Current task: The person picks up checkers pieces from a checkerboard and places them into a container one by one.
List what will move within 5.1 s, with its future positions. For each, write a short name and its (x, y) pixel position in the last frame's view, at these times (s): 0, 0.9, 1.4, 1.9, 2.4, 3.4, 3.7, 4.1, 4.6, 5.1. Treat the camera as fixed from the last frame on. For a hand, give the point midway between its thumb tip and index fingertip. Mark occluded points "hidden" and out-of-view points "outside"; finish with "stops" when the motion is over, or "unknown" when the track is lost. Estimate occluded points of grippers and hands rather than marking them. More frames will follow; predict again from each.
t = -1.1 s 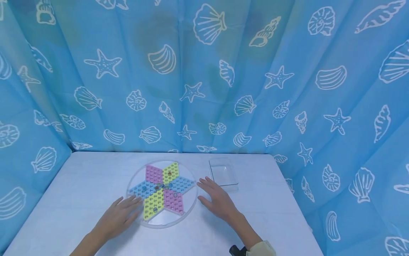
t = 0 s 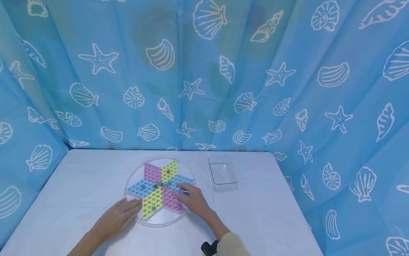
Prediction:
clear glass marble: (174, 193) (174, 193) (174, 193) (175, 191) (185, 184) (220, 171) (219, 173) (216, 175) stops
right hand: (181, 188) (178, 188) (178, 190) (179, 189) (188, 181) (221, 168) (221, 171) (219, 174) stops

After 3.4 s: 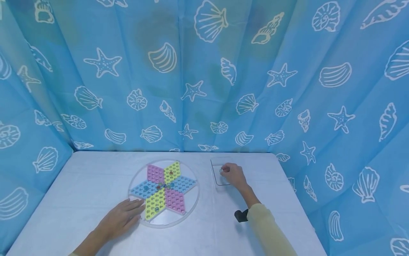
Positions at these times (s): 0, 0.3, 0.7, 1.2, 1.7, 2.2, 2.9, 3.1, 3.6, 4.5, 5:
right hand: (223, 169) (223, 172) (221, 175) (220, 175) (220, 175) (220, 171) (214, 164) (207, 167) (187, 181) (167, 200) (165, 203)

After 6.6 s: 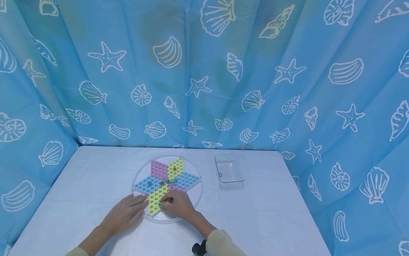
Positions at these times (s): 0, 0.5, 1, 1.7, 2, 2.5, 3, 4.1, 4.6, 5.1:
bluish glass marble: (160, 204) (164, 201) (179, 188) (205, 169) (215, 164) (223, 165) (223, 169) (221, 170) stops
right hand: (166, 201) (169, 199) (183, 185) (208, 167) (218, 163) (225, 164) (225, 166) (224, 168) (224, 167) (222, 161)

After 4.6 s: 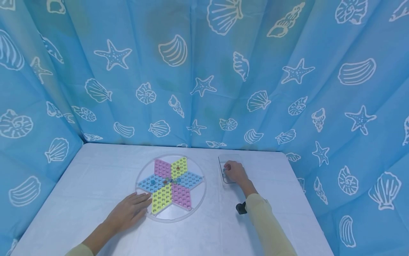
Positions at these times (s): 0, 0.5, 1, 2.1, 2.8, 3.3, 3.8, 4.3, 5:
right hand: (227, 167) (226, 162) (220, 160) (191, 177) (185, 178) (184, 177) (184, 177) (184, 177) (187, 176)

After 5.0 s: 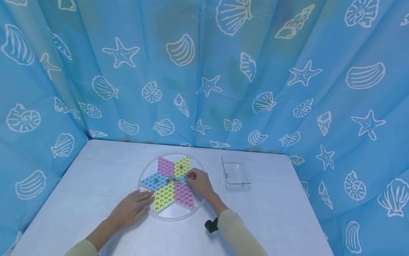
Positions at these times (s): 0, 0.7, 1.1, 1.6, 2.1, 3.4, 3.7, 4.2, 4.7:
teal blue marble: (186, 177) (195, 174) (203, 172) (214, 166) (226, 165) (229, 170) stops
right hand: (190, 175) (198, 173) (205, 170) (217, 165) (228, 163) (231, 167) stops

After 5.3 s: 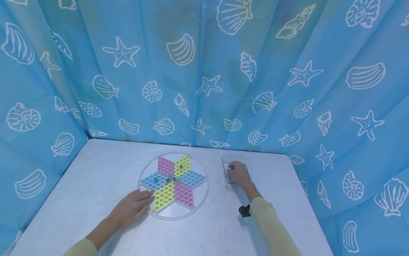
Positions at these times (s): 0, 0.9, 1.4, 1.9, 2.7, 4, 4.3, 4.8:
right hand: (231, 167) (221, 161) (206, 166) (193, 177) (187, 181) (183, 179) stops

